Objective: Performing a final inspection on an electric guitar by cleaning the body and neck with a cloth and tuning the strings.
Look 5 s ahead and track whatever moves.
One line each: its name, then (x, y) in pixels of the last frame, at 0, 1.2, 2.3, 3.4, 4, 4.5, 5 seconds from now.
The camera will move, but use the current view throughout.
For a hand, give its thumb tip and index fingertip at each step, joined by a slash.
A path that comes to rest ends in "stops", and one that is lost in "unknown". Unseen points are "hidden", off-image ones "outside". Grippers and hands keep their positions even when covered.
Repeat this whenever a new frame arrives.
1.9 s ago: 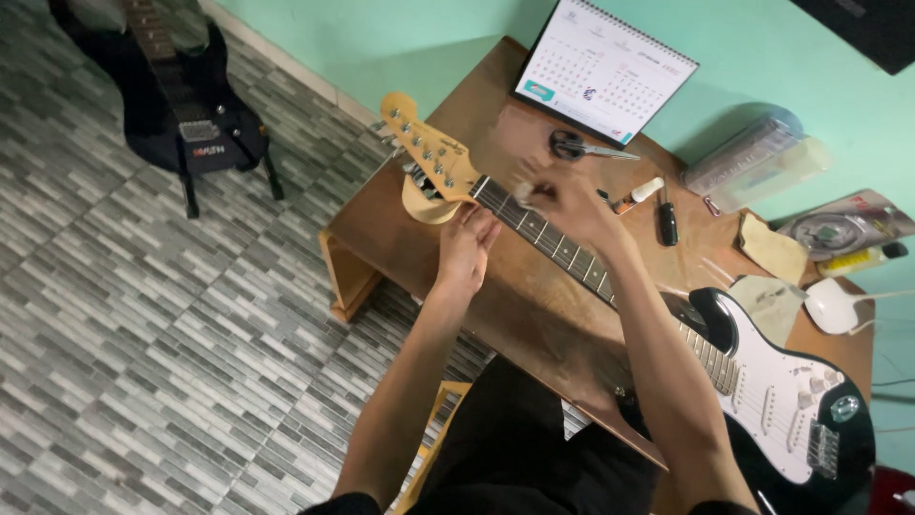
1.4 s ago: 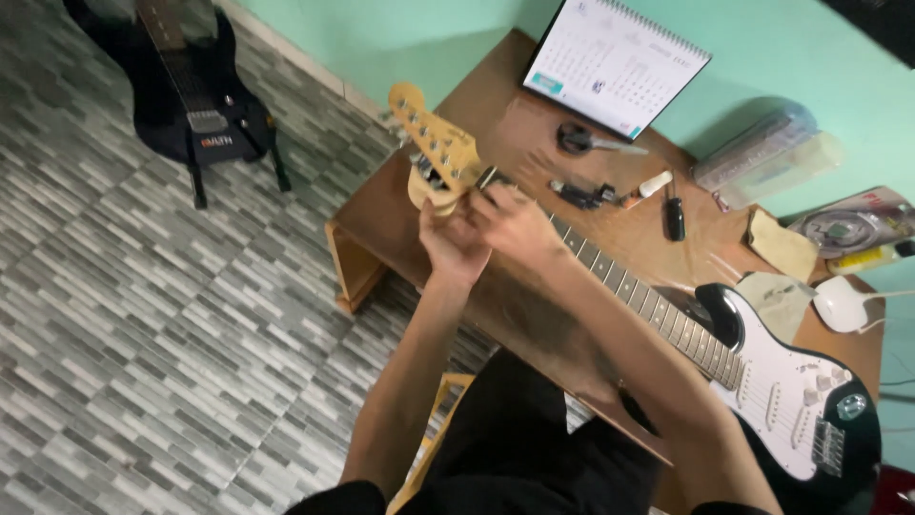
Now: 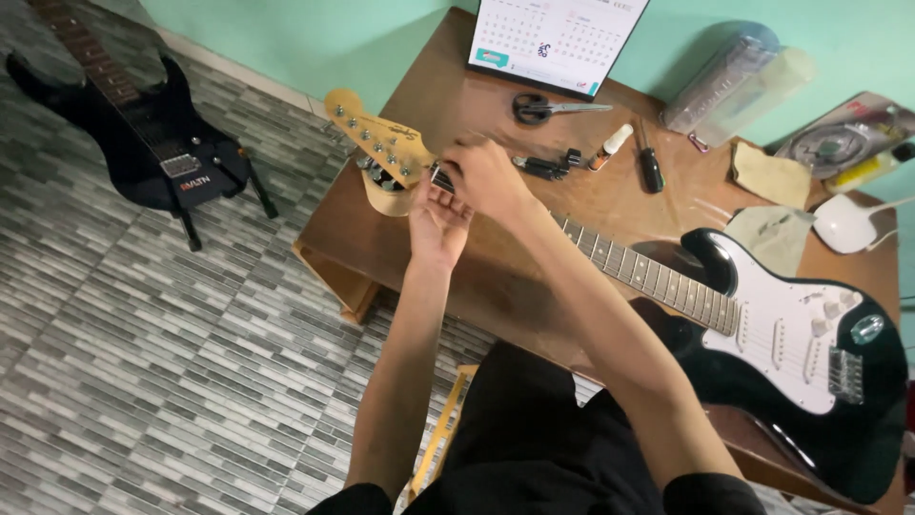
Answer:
dark green electric guitar with white pickguard: (722, 313) (710, 310) (705, 307) (697, 310) (702, 311) (712, 313) (712, 307)
small stained beige cleaning cloth: (446, 169) (567, 228) (623, 266) (671, 282) (693, 294) (695, 272) (632, 327)
left hand: (428, 170)/(439, 183) (457, 161)/(452, 164) (510, 189)/(511, 183) (578, 225)/(577, 216) (576, 226)/(575, 217) (560, 241)/(558, 236) (629, 333)/(635, 317)
right hand: (446, 167)/(449, 170) (576, 227)/(569, 231) (628, 283)/(621, 282) (685, 277)/(674, 274) (701, 303)/(692, 292) (721, 264)/(719, 259) (671, 331)/(667, 326)

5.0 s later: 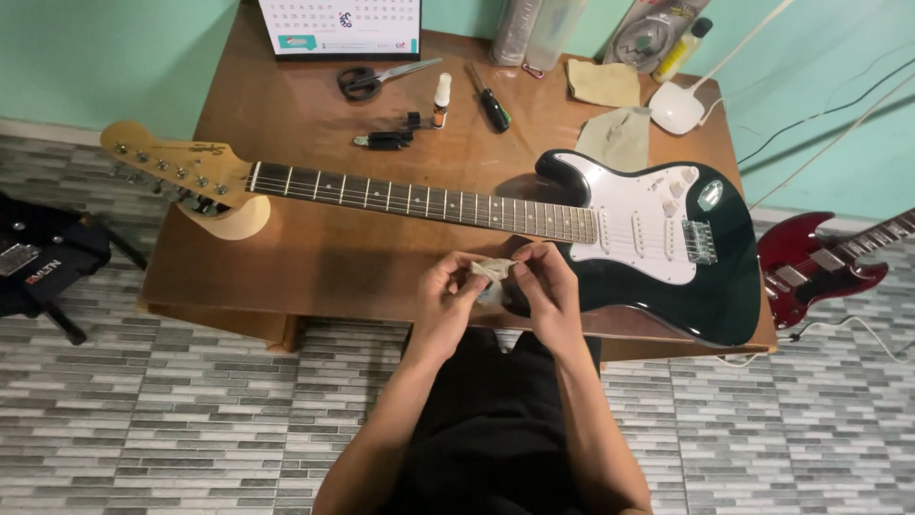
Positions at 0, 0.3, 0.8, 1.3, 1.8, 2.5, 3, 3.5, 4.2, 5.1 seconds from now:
dark green electric guitar with white pickguard: (582, 225) (582, 225) (582, 225) (582, 225) (582, 225) (582, 225) (582, 225) (563, 214) (560, 217) (586, 226)
small stained beige cleaning cloth: (492, 272) (474, 282) (488, 286) (461, 316) (531, 154) (534, 105) stops
roll of cream masking tape: (233, 213) (233, 213) (233, 213) (233, 213) (233, 213) (233, 213) (233, 213) (227, 204) (272, 199) (274, 204)
left hand: (489, 278)/(490, 261) (497, 296)/(482, 291) (486, 300)/(489, 309) (444, 283)/(445, 288) (433, 280)/(432, 279) (355, 274)/(358, 273) (263, 250)/(261, 246) (261, 209)/(169, 200) (303, 213)/(238, 205) (215, 221)/(196, 221)
right hand: (521, 264)/(516, 261) (497, 265)/(493, 287) (480, 291)/(496, 288) (480, 311)/(492, 314) (569, 134)/(559, 115) (577, 240)/(579, 236) (575, 237)/(582, 235) (498, 241)/(507, 196) (496, 246)/(502, 200) (577, 230)/(588, 234)

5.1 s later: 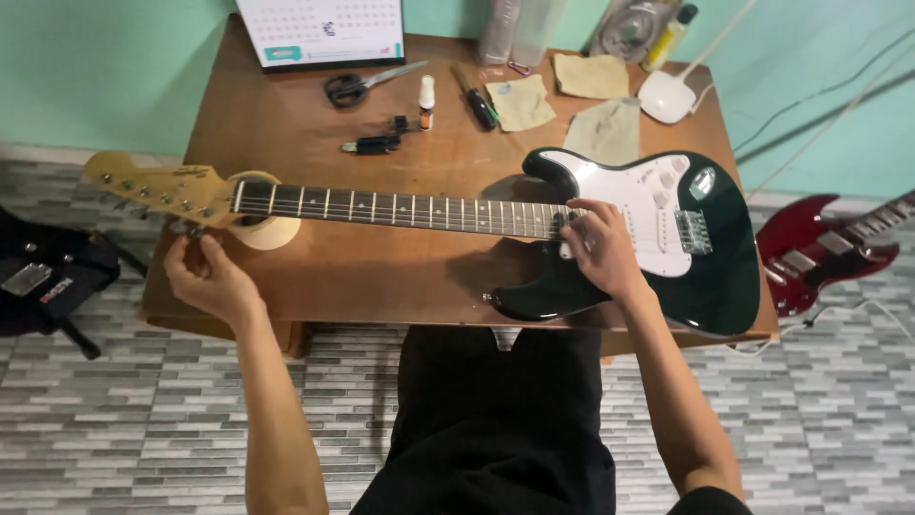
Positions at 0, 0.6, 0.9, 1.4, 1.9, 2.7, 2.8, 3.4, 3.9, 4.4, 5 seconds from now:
left hand: (205, 239)/(186, 240) (199, 239)/(187, 236) (199, 240)/(187, 240) (200, 241)/(188, 243) (197, 241)/(185, 241) (200, 239)/(183, 241) (192, 237)/(175, 244) (167, 235)/(190, 246) (183, 241)/(174, 235) (182, 233)/(189, 239) (182, 244)/(168, 235)
right hand: (562, 229)/(573, 233) (533, 245)/(544, 203) (522, 240)/(533, 203) (533, 206)/(525, 209) (521, 228)/(527, 208) (519, 232)/(529, 207) (522, 227)/(529, 206) (516, 217)/(524, 206) (518, 220)/(525, 209) (514, 219)/(522, 205) (523, 216)/(532, 208)

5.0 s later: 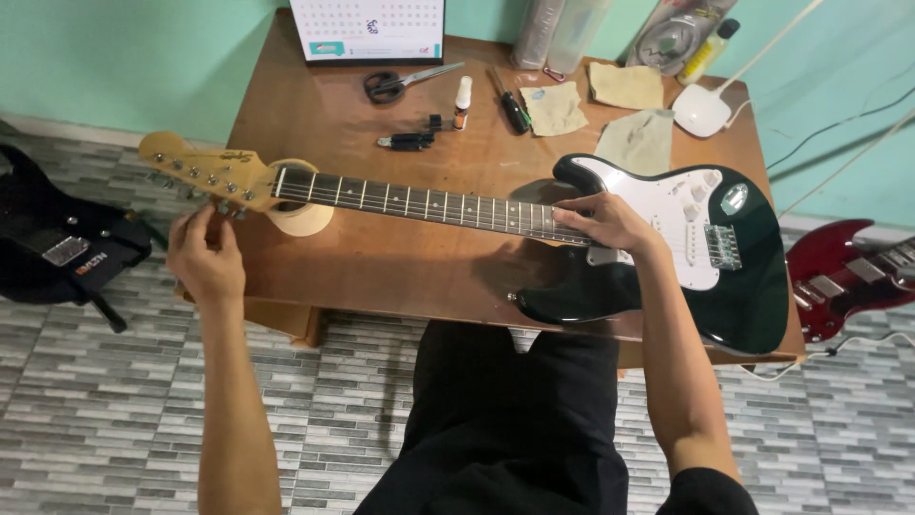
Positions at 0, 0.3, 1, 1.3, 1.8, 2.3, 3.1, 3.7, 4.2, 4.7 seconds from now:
left hand: (222, 219)/(210, 209) (219, 211)/(216, 210) (214, 209)/(222, 221) (214, 210)/(220, 214) (212, 205)/(216, 221) (216, 216)/(213, 207) (192, 219)/(181, 200) (202, 204)/(201, 200) (198, 197)/(197, 204) (206, 203)/(201, 204)

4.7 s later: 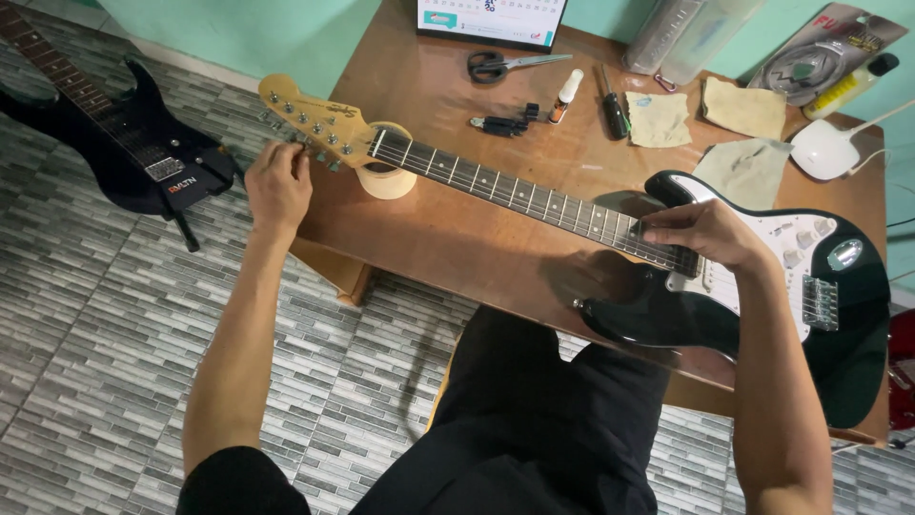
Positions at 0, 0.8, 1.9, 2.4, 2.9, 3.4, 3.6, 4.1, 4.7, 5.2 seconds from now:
left hand: (305, 151)/(300, 151) (298, 148)/(298, 137) (304, 151)/(303, 145) (302, 146)/(299, 153) (300, 140)/(298, 154) (296, 137)/(299, 159) (294, 138)/(296, 167) (284, 139)/(291, 155) (301, 152)/(298, 151) (300, 153)/(298, 154)

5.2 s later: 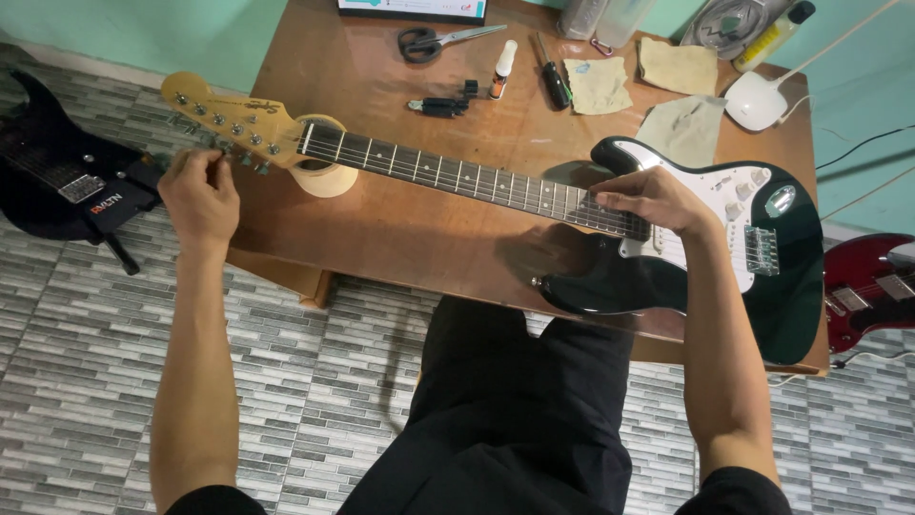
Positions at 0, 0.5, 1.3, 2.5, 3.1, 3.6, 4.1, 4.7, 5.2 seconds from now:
left hand: (222, 156)/(221, 157) (223, 155)/(221, 159) (223, 156)/(222, 157) (224, 155)/(222, 157) (194, 155)/(197, 147) (206, 135)/(216, 149) (204, 131)/(211, 161) (176, 132)/(199, 141) (192, 137)/(185, 131)

